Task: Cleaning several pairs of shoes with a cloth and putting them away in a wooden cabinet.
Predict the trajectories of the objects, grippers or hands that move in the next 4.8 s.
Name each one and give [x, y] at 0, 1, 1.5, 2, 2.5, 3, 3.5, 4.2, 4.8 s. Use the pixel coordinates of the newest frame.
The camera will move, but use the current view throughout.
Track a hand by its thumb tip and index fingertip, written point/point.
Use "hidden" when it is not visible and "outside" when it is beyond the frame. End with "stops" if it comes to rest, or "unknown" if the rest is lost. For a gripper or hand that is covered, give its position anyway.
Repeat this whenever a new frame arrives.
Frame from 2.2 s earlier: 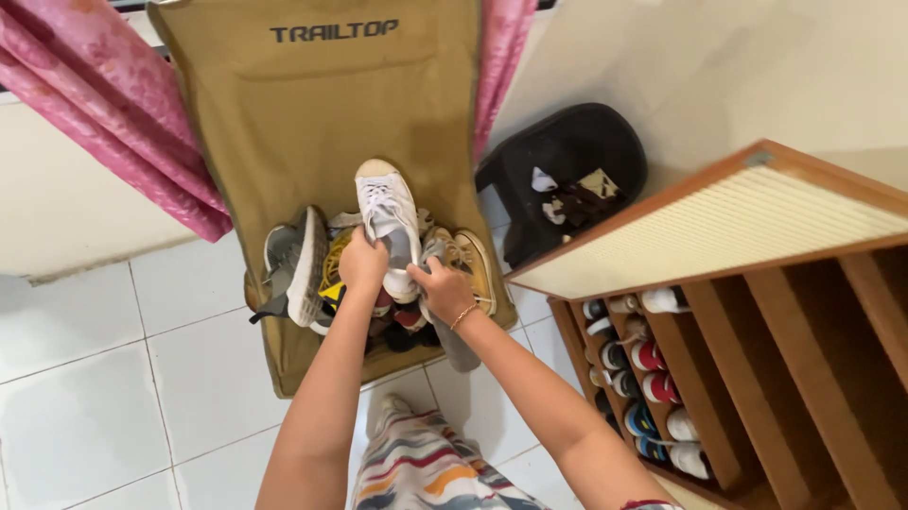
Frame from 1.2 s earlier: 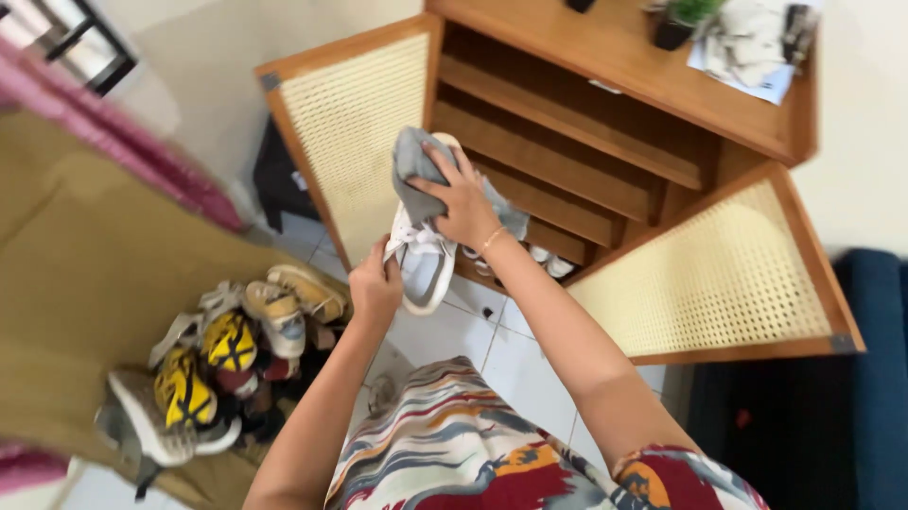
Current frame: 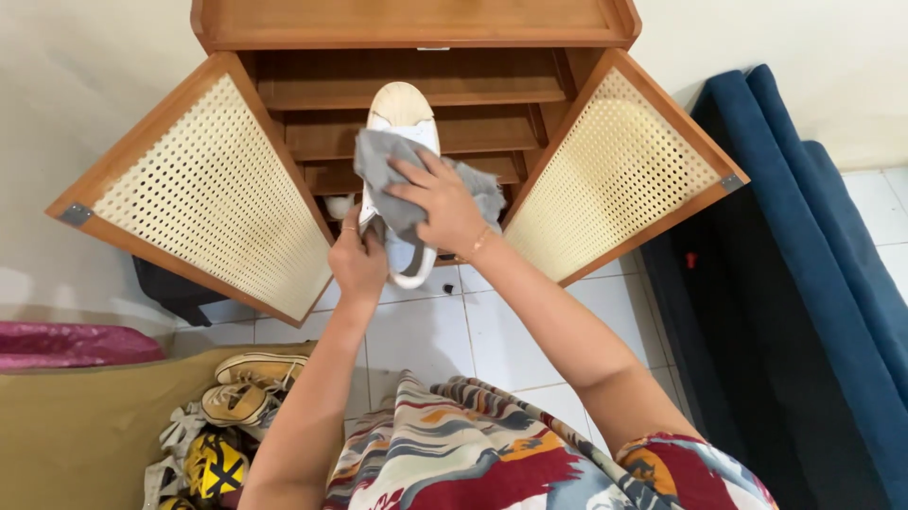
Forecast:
white sneaker with red side patch: [400, 184] [403, 183] [383, 173] [385, 168] [427, 207] [402, 209] [405, 230] [377, 157] [387, 170]
grey cloth: [406, 178] [440, 120] [410, 150] [443, 200] [472, 213] [488, 218] [452, 201] [413, 179] [426, 226]
left hand: [369, 226]/[363, 202] [369, 209]/[366, 194] [357, 201]/[354, 187] [366, 196]/[359, 180] [444, 214]/[431, 194] [422, 193]/[414, 190] [364, 160]/[398, 165] [342, 151]/[355, 148] [322, 172]/[338, 155]
right hand: [424, 214]/[400, 190] [461, 153]/[435, 112] [433, 188]/[409, 156] [404, 189]/[429, 150] [437, 176]/[434, 153] [463, 163]/[462, 139] [463, 208]/[450, 186] [430, 226]/[413, 189] [441, 258]/[424, 240]

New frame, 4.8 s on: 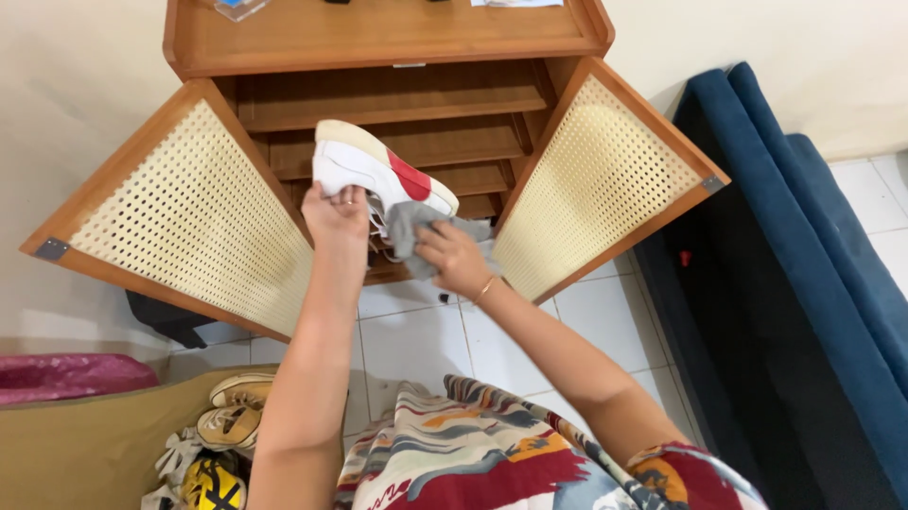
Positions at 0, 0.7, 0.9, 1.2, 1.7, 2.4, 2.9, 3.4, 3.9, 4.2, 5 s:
white sneaker with red side patch: [380, 178] [366, 178] [364, 175] [377, 190] [388, 228] [397, 181] [398, 182] [404, 190] [411, 203] [413, 209] [386, 194]
grey cloth: [421, 234] [439, 211] [422, 189] [455, 216] [473, 236] [464, 266] [431, 154] [413, 135] [416, 123] [449, 159] [442, 221]
left hand: [315, 182]/[330, 165] [311, 174]/[327, 167] [312, 175]/[326, 161] [325, 173]/[339, 166] [382, 192]/[384, 190] [397, 204]/[378, 207] [387, 220]/[370, 191] [377, 226]/[367, 194] [380, 244]/[377, 209] [380, 256]/[376, 222] [365, 235]/[351, 208]
right hand: [437, 265]/[419, 247] [454, 242]/[438, 216] [443, 226]/[432, 191] [465, 233]/[449, 206] [471, 202]/[461, 182] [441, 209]/[454, 188] [454, 184]/[451, 141] [443, 175]/[419, 141] [436, 154]/[409, 118] [448, 148]/[425, 115] [455, 212]/[437, 193]

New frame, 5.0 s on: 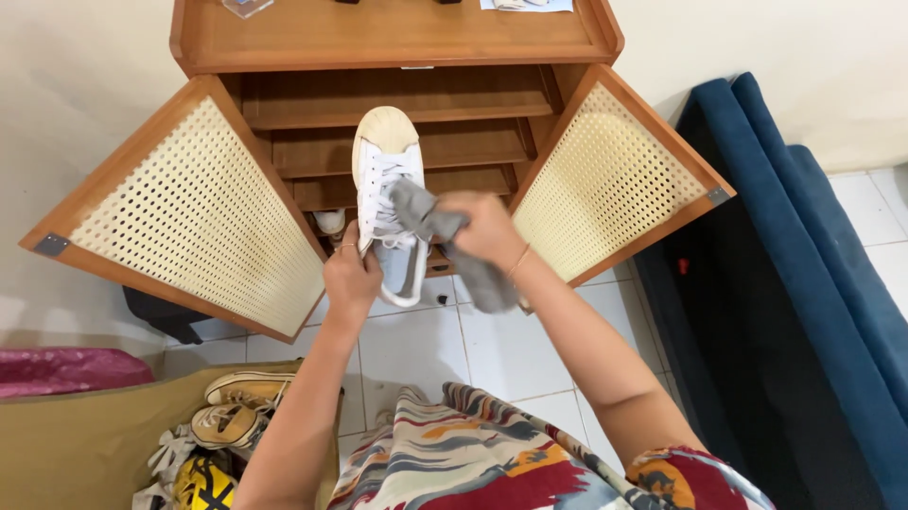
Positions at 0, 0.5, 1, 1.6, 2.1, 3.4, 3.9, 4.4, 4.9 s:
white sneaker with red side patch: [387, 205] [361, 186] [383, 207] [422, 235] [417, 253] [402, 214] [397, 210] stops
grey cloth: [443, 232] [449, 214] [464, 228] [484, 306] [468, 312] [448, 260] [432, 264] [431, 266] [406, 257]
left hand: [366, 246]/[352, 219] [347, 225]/[337, 208] [364, 234]/[355, 221] [408, 239]/[397, 237] [423, 280]/[413, 285] [388, 213]/[384, 207] [399, 221]/[399, 217] [394, 223]/[388, 219] [385, 237]/[382, 236]
right hand: [456, 224]/[438, 205] [455, 212]/[441, 187] [468, 222]/[460, 201] [445, 256]/[460, 234] [439, 264]/[450, 252] [413, 225]/[409, 210] [408, 221]/[410, 209] [407, 225]/[411, 205] [398, 226]/[398, 221]

